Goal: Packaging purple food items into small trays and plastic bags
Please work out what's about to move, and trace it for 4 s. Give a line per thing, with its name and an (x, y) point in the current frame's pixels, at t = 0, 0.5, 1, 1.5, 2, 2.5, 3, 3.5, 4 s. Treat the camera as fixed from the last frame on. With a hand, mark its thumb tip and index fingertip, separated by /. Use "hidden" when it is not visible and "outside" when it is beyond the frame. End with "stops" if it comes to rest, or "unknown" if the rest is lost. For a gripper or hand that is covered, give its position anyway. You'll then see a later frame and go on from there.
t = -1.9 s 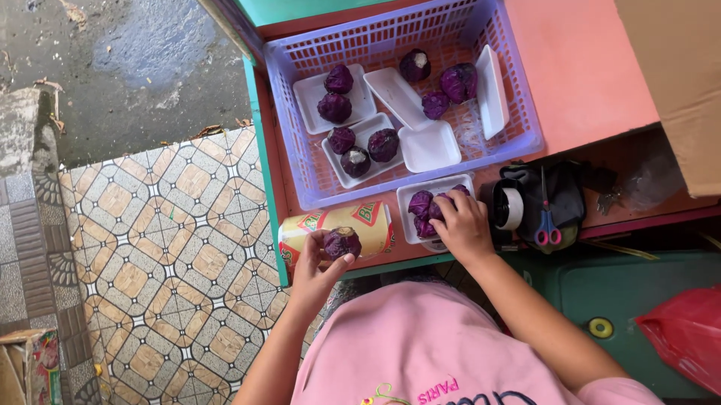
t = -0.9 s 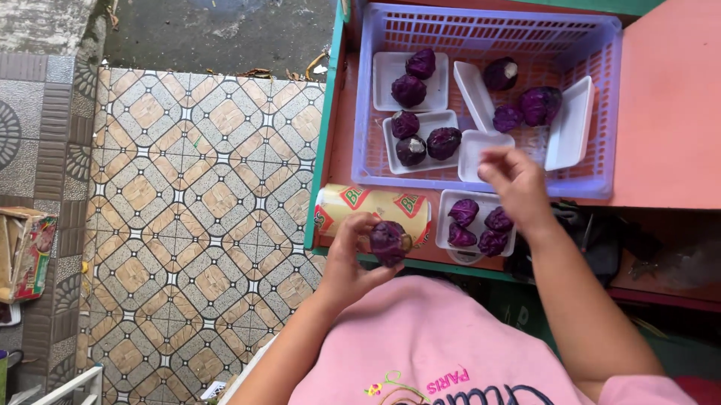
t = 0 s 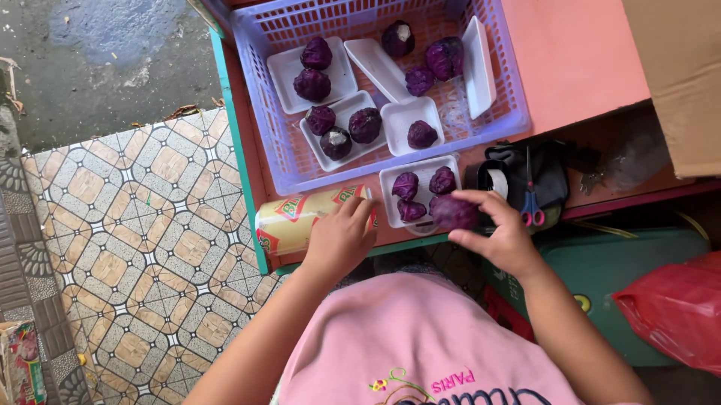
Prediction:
round purple cabbage: (453, 211) (485, 195) (461, 188) (413, 182) (415, 186) (418, 184) stops
small purple cabbage: (406, 186) (411, 178) (394, 170) (370, 158) (342, 120) (345, 75) stops
left hand: (373, 236)/(374, 206) (405, 187)/(418, 180) (397, 184)/(406, 179) (367, 174)/(359, 146) (322, 123)/(326, 115) (372, 165)/(371, 138) (416, 205)/(423, 177) (418, 195)/(421, 177) (422, 203)/(412, 176)
right hand: (449, 240)/(455, 194) (496, 193)/(491, 185) (449, 197)/(463, 173) (401, 192)/(411, 170) (405, 185)/(416, 167) (484, 209)/(484, 196) (468, 245)/(470, 231) (478, 273)/(479, 259) (474, 275)/(476, 262)

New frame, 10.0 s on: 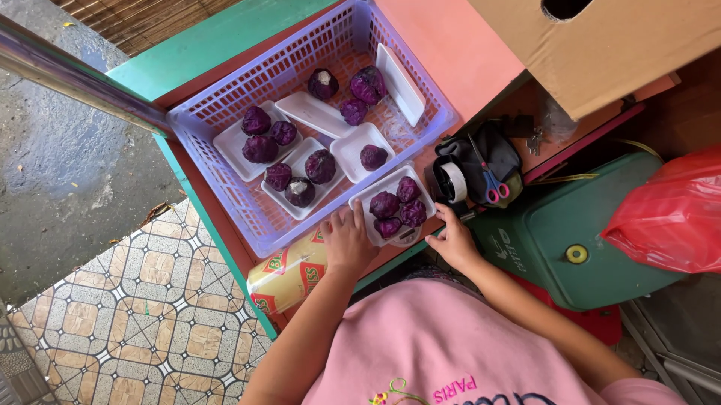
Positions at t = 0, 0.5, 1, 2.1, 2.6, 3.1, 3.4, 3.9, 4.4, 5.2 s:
left hand: (377, 252)/(356, 199) (379, 253)/(358, 200) (371, 261)/(354, 214) (367, 287)/(362, 258) (372, 285)/(367, 257) (370, 287)/(365, 259) (370, 287)/(365, 260) (374, 250)/(371, 242) (374, 250)/(372, 242) (378, 254)/(377, 253)
right hand: (429, 239)/(437, 205) (431, 239)/(439, 205) (447, 227)/(455, 196) (462, 211)/(471, 183) (464, 214)/(471, 187) (460, 213)/(467, 188) (459, 214)/(465, 188) (390, 219)/(378, 197) (371, 213)/(378, 193) (395, 238)/(392, 223)

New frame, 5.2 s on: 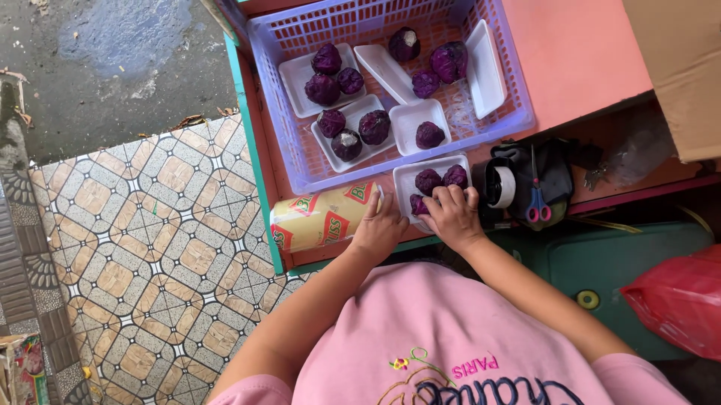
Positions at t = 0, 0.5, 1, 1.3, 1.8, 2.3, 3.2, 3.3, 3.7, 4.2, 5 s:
round purple cabbage: (428, 181) (428, 181) (428, 181) (428, 181) (428, 181) (428, 184) (435, 217) (430, 216) (395, 204) (324, 144) (437, 180)
white foam tray: (433, 188) (433, 188) (433, 188) (433, 188) (434, 186) (430, 191) (442, 226) (438, 225) (408, 213) (338, 153) (443, 192)
small pointed purple cabbage: (419, 205) (419, 205) (419, 205) (419, 205) (419, 205) (420, 206) (421, 241) (415, 240) (382, 234) (311, 171) (409, 198)
small purple cabbage: (455, 177) (455, 177) (455, 177) (455, 177) (455, 177) (455, 178) (473, 218) (466, 216) (435, 206) (364, 149) (475, 201)
small purple cabbage: hidden (453, 201) (450, 199) (447, 198) (447, 203) (443, 203) (454, 245) (448, 243) (417, 234) (348, 173) (447, 216)
left hand: (400, 226)/(400, 225) (402, 223)/(405, 220) (400, 223)/(403, 223) (401, 222)/(405, 220) (434, 188)/(395, 178) (409, 173)/(392, 185) (398, 199)/(390, 203) (390, 200)/(383, 202) (328, 197)/(349, 187) (284, 228)/(280, 217) (312, 242)/(316, 195)
right hand: (423, 216)/(427, 201) (452, 219)/(470, 203) (441, 210)/(466, 196) (438, 215)/(465, 191) (455, 186)/(475, 172) (454, 181)/(469, 170) (494, 207)/(485, 205) (492, 201)/(485, 202) (455, 182)/(447, 181) (378, 129)/(372, 130) (495, 178)/(482, 184)

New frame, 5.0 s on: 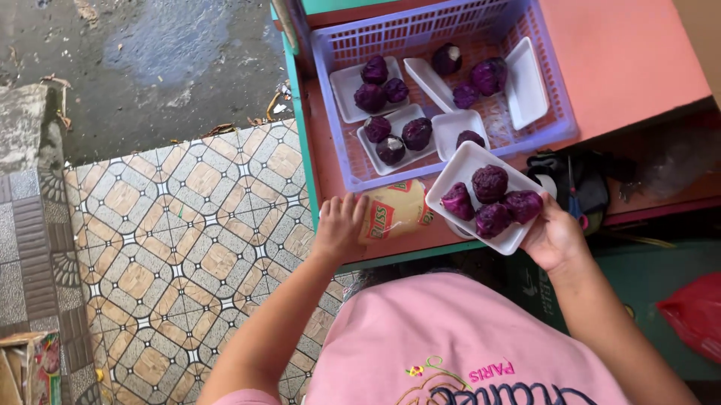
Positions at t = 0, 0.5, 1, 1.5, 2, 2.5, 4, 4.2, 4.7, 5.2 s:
round purple cabbage: (490, 183) (504, 211) (507, 218) (480, 194) (404, 183) (390, 184) (391, 212) (392, 211) (385, 210) (386, 201)
white foam tray: (487, 198) (496, 224) (498, 233) (472, 208) (395, 197) (386, 194) (379, 214) (380, 210) (373, 215) (373, 207)
yellow roll of cling film: (377, 215) (380, 233) (378, 233) (379, 233) (378, 240) (372, 225) stops
small pointed purple cabbage: (457, 201) (468, 222) (470, 227) (442, 200) (369, 191) (360, 186) (359, 204) (358, 204) (350, 210) (351, 199)
small purple cabbage: (523, 206) (529, 240) (531, 250) (502, 227) (424, 213) (404, 217) (392, 240) (390, 240) (387, 239) (386, 230)
small purple cabbage: (492, 220) (498, 247) (499, 255) (470, 228) (395, 217) (374, 214) (364, 232) (363, 232) (361, 231) (359, 223)
left hand: (356, 243)/(366, 196) (387, 258)/(387, 208) (401, 240)/(400, 235) (375, 248)/(372, 242) (396, 278)/(391, 277) (384, 251)/(382, 250) (421, 291)/(419, 289) (412, 264)/(411, 262) (384, 164)/(386, 161) (368, 142)/(364, 138)
right hand: (543, 184)/(531, 190) (551, 224)/(536, 225) (550, 241)/(530, 226) (525, 218)/(513, 219) (439, 208)/(433, 204) (421, 221)/(414, 197) (404, 211)/(395, 207) (404, 214)/(395, 210) (394, 210)/(398, 212) (405, 165)/(406, 157)

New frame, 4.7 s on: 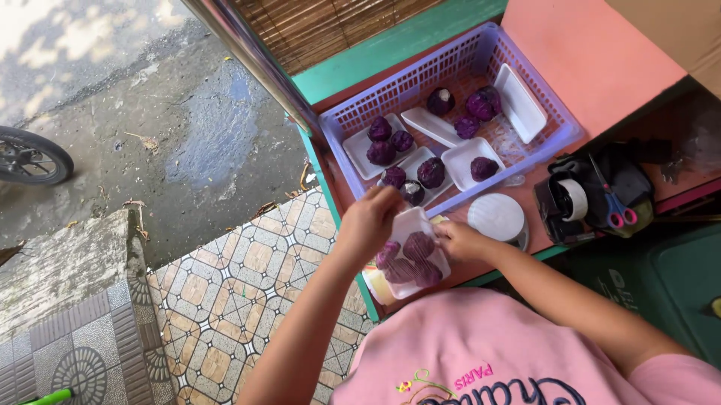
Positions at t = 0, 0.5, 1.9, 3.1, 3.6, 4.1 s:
left hand: (401, 208)/(401, 205) (386, 189)/(382, 187) (378, 215)/(372, 214) (363, 209)/(363, 216) (353, 204)/(360, 213) (360, 217)/(365, 227)
right hand: (427, 243)/(432, 244) (425, 201)/(423, 194) (409, 168)/(414, 173) (409, 171)/(410, 175) (406, 186)/(410, 179) (416, 201)/(410, 196)

